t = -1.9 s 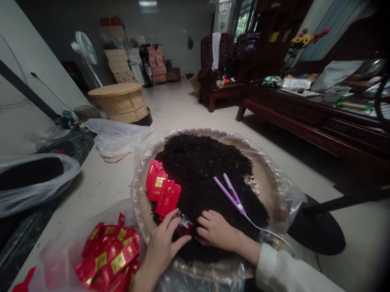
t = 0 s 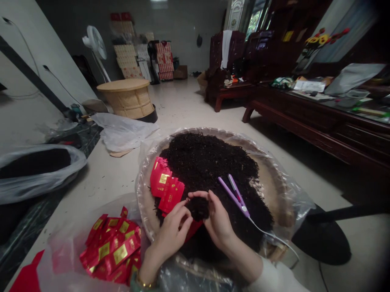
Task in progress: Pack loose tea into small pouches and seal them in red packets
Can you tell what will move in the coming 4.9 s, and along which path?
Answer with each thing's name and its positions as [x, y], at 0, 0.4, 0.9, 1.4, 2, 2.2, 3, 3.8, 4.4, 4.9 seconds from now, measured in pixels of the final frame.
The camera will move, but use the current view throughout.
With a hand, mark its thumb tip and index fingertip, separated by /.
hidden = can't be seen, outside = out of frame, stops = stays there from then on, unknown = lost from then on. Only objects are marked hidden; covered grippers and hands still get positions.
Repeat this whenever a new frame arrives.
red foil tea pouch with gold label: [193, 229] [190, 223] [188, 221] [188, 218] [198, 215] [196, 222] [188, 228] [189, 224] [188, 227] [190, 230]
left hand: [188, 216]/[192, 222] [184, 210]/[187, 213] [184, 212]/[189, 215] [192, 228]/[187, 202] [193, 223]/[194, 201] [192, 226]/[198, 205] [188, 225]/[185, 208] [190, 225]/[189, 212] [188, 231]/[189, 220] [180, 224]/[187, 226]
right hand: [209, 191]/[195, 195] [197, 206]/[186, 195] [196, 223]/[187, 207] [196, 213]/[192, 222] [194, 205]/[199, 221] [197, 212]/[196, 228] [201, 247]/[201, 246] [200, 214]/[198, 209] [192, 219]/[186, 210] [191, 223]/[184, 224]

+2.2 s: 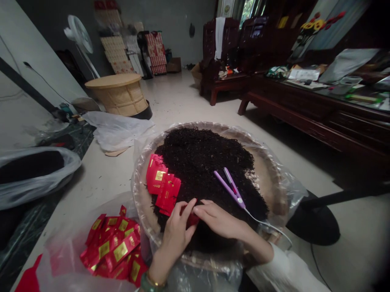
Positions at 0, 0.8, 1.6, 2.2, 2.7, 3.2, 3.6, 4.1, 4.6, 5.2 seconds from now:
red foil tea pouch with gold label: [193, 217] [184, 223] [186, 220] [185, 222] [186, 225] [187, 222] [186, 223] [186, 222] [193, 216] [195, 223]
left hand: [189, 221]/[194, 200] [185, 221]/[181, 204] [187, 221]/[185, 208] [185, 226]/[185, 215] [177, 220]/[184, 221] [177, 216]/[184, 216] [179, 218]/[184, 222] [181, 214]/[186, 213] [197, 232]/[193, 217] [198, 223]/[197, 218]
right hand: [192, 208]/[192, 223] [199, 240]/[199, 239] [196, 209]/[194, 204] [188, 215]/[181, 206] [187, 218]/[180, 220] [186, 210]/[187, 206] [187, 201]/[179, 209] [186, 219]/[187, 219] [190, 209]/[200, 218] [191, 208]/[206, 218]

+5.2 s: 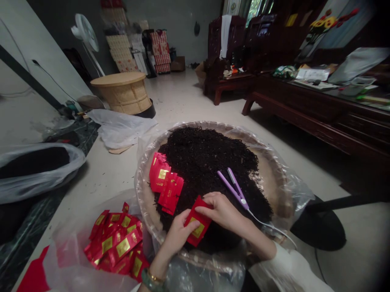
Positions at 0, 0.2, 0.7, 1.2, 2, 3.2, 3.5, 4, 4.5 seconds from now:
red foil tea pouch with gold label: [197, 222] [198, 227] [179, 207] [170, 205] [177, 211] [187, 211] [186, 212] [182, 212] [179, 214]
left hand: [201, 222]/[200, 217] [203, 224]/[201, 218] [175, 206]/[167, 191] [168, 208]/[158, 189] [165, 212]/[176, 210] [176, 212]/[184, 211] [178, 212]/[184, 213] [175, 212]/[182, 214] [172, 214]/[179, 213]
right hand: [194, 207]/[209, 218] [193, 208]/[207, 220] [196, 244]/[181, 240] [208, 226]/[198, 222] [196, 208]/[197, 209] [192, 183]/[177, 189] [193, 189]/[172, 187] [185, 213]/[177, 204] [184, 219]/[176, 214]

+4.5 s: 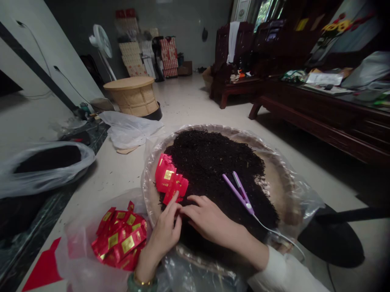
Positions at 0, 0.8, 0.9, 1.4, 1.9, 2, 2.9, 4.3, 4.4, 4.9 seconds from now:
red foil tea pouch with gold label: [183, 213] [190, 211] [190, 213] [193, 213] [191, 217] [195, 221] [204, 240] [203, 241] stops
purple heat-sealing iron: [239, 193] [239, 193] [239, 193] [239, 193] [239, 193] [239, 193] [239, 193] [214, 216] stops
left hand: [178, 213]/[184, 213] [178, 215]/[185, 216] [180, 216]/[188, 217] [185, 222]/[192, 223] [187, 216]/[188, 206] [194, 220]/[190, 199] [218, 244]/[213, 232] [215, 236]/[211, 232] stops
right hand: [188, 218]/[181, 214] [210, 203]/[202, 198] [202, 215]/[196, 205] [199, 220]/[199, 216] [193, 216]/[192, 218] [196, 210]/[197, 214] [193, 214]/[206, 220] [205, 220]/[208, 225] stops

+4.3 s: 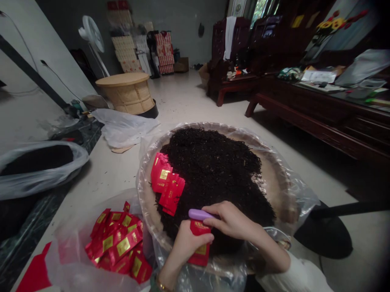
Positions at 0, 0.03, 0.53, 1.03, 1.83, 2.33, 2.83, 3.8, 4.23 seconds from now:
red foil tea pouch with gold label: [200, 243] [200, 243] [200, 244] [202, 242] [198, 241] [195, 236] [194, 247] [195, 237] [194, 242]
purple heat-sealing iron: [210, 217] [210, 217] [210, 218] [209, 217] [207, 217] [212, 195] [224, 207] [209, 210] [206, 213]
left hand: [212, 237]/[207, 233] [213, 237]/[207, 233] [215, 238]/[209, 233] [210, 228]/[205, 222] [204, 220]/[200, 209] [195, 211]/[196, 211] [191, 211]/[201, 219] [199, 219]/[199, 215] [200, 221]/[199, 220]

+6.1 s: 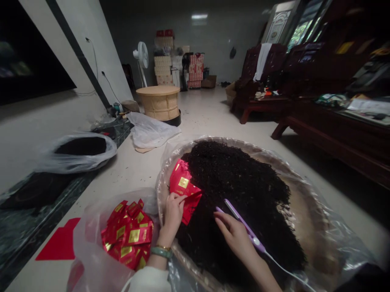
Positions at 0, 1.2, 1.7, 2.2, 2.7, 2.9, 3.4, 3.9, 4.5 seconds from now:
red foil tea pouch with gold label: [190, 204] [214, 249] [217, 236] [216, 246] [219, 234] [214, 232] [200, 225] [197, 221] [196, 220]
purple heat-sealing iron: [245, 226] [245, 226] [245, 226] [245, 226] [245, 226] [245, 226] [247, 219] [268, 220] [268, 220]
left hand: [182, 201]/[188, 199] [210, 221]/[212, 222] [215, 229]/[216, 234] [216, 233]/[223, 241] [205, 234]/[219, 222] [202, 233]/[213, 219] [201, 227]/[199, 213] [201, 222]/[196, 210] [201, 221]/[196, 210]
right hand: [216, 218]/[211, 214] [220, 231]/[212, 232] [209, 245]/[209, 246] [207, 256]/[204, 252] [217, 230]/[204, 238] [212, 229]/[202, 239] [227, 221]/[224, 206] [211, 213]/[215, 196] [206, 218]/[207, 205]

